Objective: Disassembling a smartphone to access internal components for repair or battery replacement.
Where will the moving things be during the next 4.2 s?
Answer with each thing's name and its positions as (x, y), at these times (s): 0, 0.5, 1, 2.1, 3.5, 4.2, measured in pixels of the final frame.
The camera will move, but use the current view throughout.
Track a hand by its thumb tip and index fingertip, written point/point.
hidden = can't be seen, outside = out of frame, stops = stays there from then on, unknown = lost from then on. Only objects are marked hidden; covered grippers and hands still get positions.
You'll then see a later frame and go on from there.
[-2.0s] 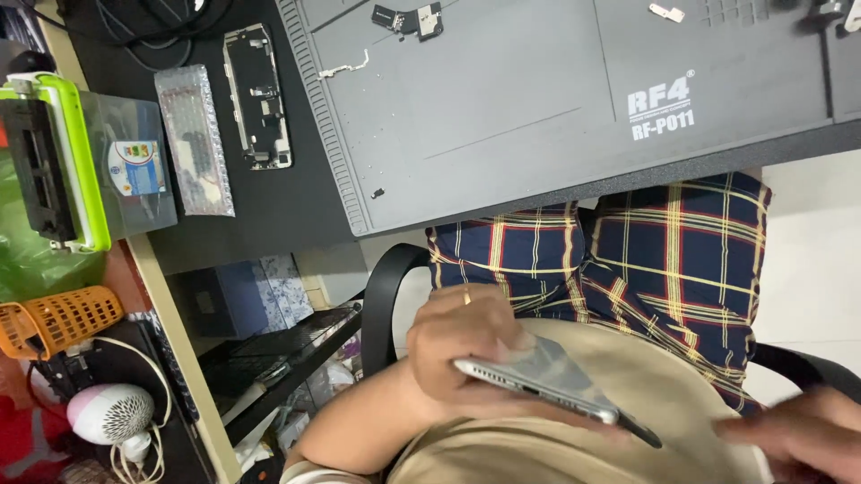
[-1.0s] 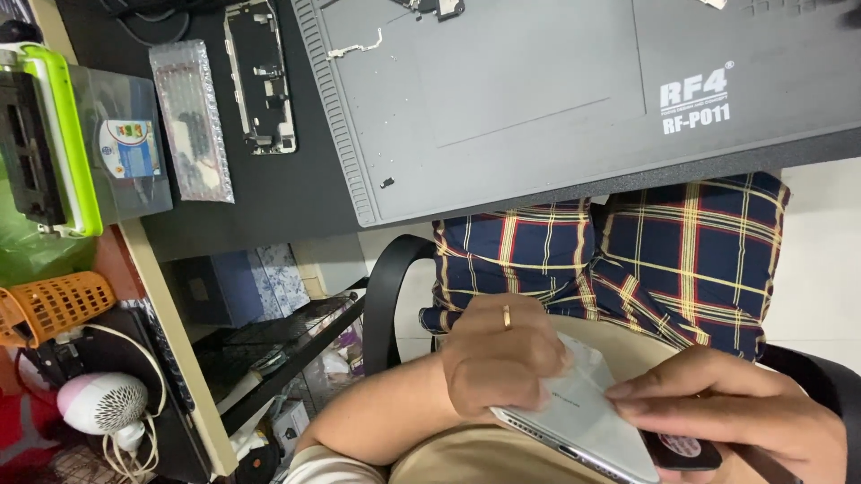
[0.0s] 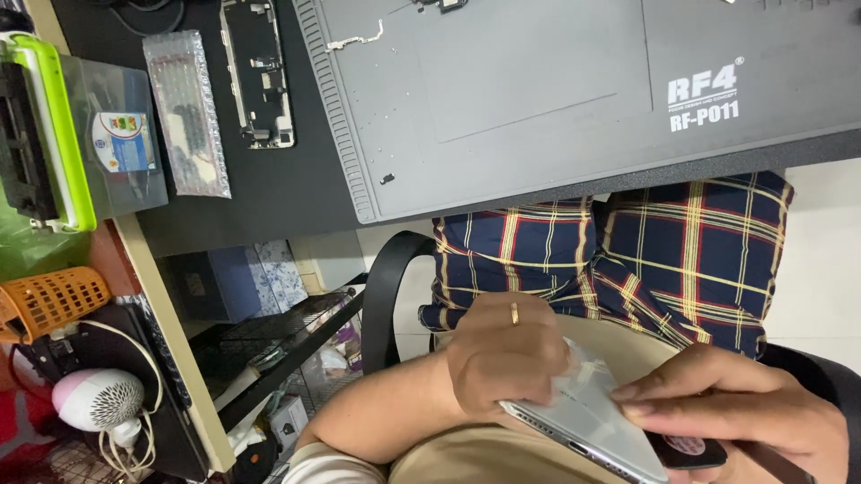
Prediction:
opened silver smartphone: (589, 414) (609, 297) (625, 291) (634, 300) (627, 311) (629, 302)
metal tweezers: (776, 464) (743, 352) (678, 323) (678, 323) (673, 336) (679, 329)
left hand: (560, 382)/(537, 393) (651, 355)/(575, 254) (663, 347)/(594, 248) (665, 350)/(599, 258) (666, 359)/(598, 270) (669, 360)/(597, 261)
right hand: outside/(629, 404) (700, 373)/(687, 314) (720, 348)/(710, 325) (715, 347)/(702, 307) (702, 357)/(698, 328) (709, 354)/(705, 323)

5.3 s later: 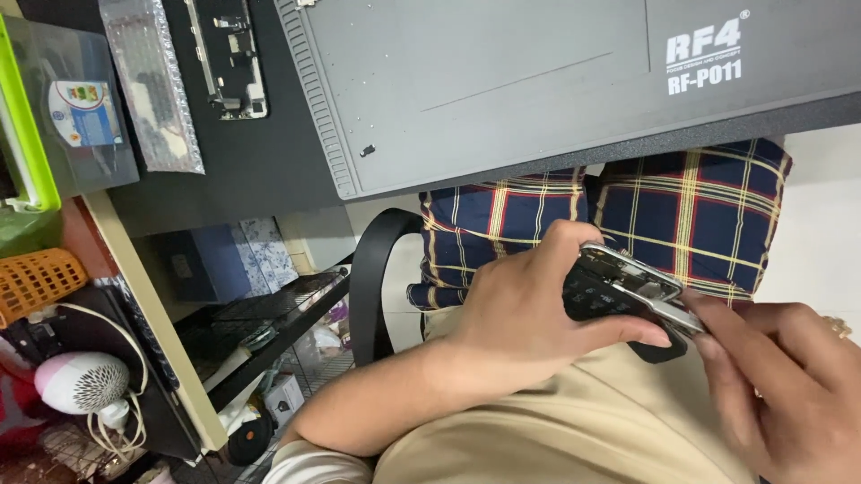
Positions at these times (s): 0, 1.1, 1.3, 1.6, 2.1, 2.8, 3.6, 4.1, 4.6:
right hand: (710, 341)/(698, 295) (703, 338)/(691, 302) (697, 336)/(701, 312) (715, 345)/(700, 299) (700, 349)/(693, 310) (703, 328)/(699, 304) (701, 325)/(693, 300) (704, 333)/(696, 313) (700, 327)/(688, 314)

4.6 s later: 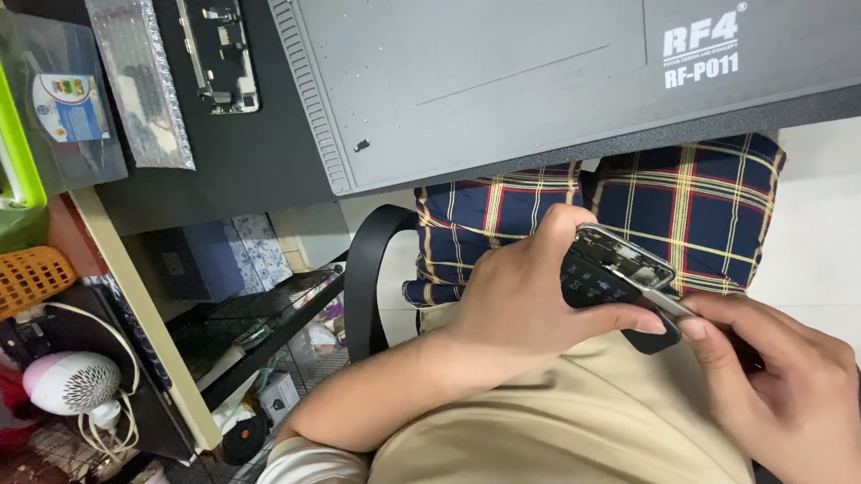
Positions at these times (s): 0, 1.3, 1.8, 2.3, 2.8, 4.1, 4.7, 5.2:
opened silver smartphone: (615, 270) (655, 391) (631, 290) (629, 277) (634, 279) (624, 274) (656, 380) (667, 385)
metal tweezers: (666, 302) hidden (685, 326) (683, 312) (680, 312) (750, 321) (713, 413) (720, 406)
left hand: (653, 327)/(583, 231) (692, 435)/(584, 369) (673, 351)/(607, 259) (674, 335)/(602, 243) (678, 338)/(600, 245) (670, 329)/(595, 231) (687, 417)/(586, 368) (696, 420)/(604, 353)
right hand: (694, 321)/(682, 308) (736, 382)/(708, 369) (715, 351)/(697, 354) (723, 342)/(703, 302) (717, 332)/(708, 311) (770, 342)/(757, 342) (743, 431)/(737, 386) (755, 427)/(736, 373)

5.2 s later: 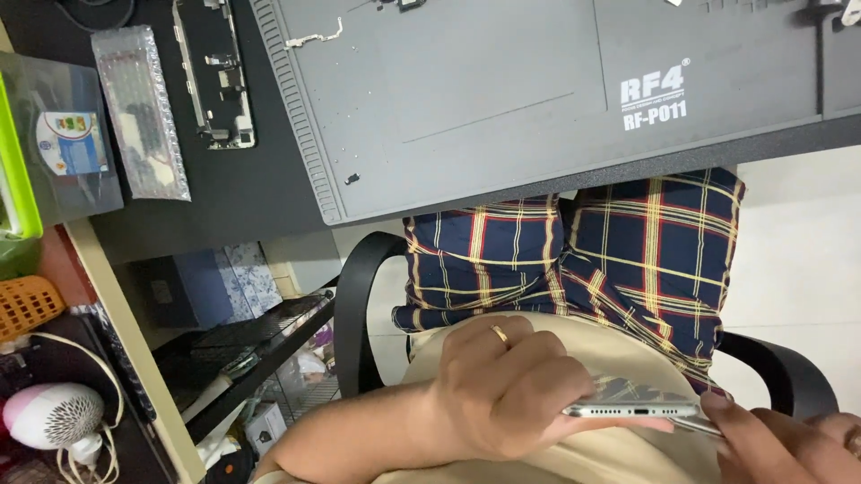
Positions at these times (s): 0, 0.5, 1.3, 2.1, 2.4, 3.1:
opened silver smartphone: (630, 402) (626, 384) (606, 343) (577, 343) (572, 340) (549, 342)
metal tweezers: (697, 425) (695, 408) (773, 388) (675, 353) (664, 344) (643, 343)
left hand: (657, 435)/(573, 373) (670, 434)/(571, 368) (645, 396)/(615, 279) (565, 337)/(583, 304) (557, 323)/(582, 291) (556, 315)/(568, 306)
right hand: (731, 445)/(710, 392) (725, 422)/(709, 374) (717, 405)/(729, 354) (623, 374)/(637, 326) (627, 371)/(634, 314) (616, 366)/(614, 305)

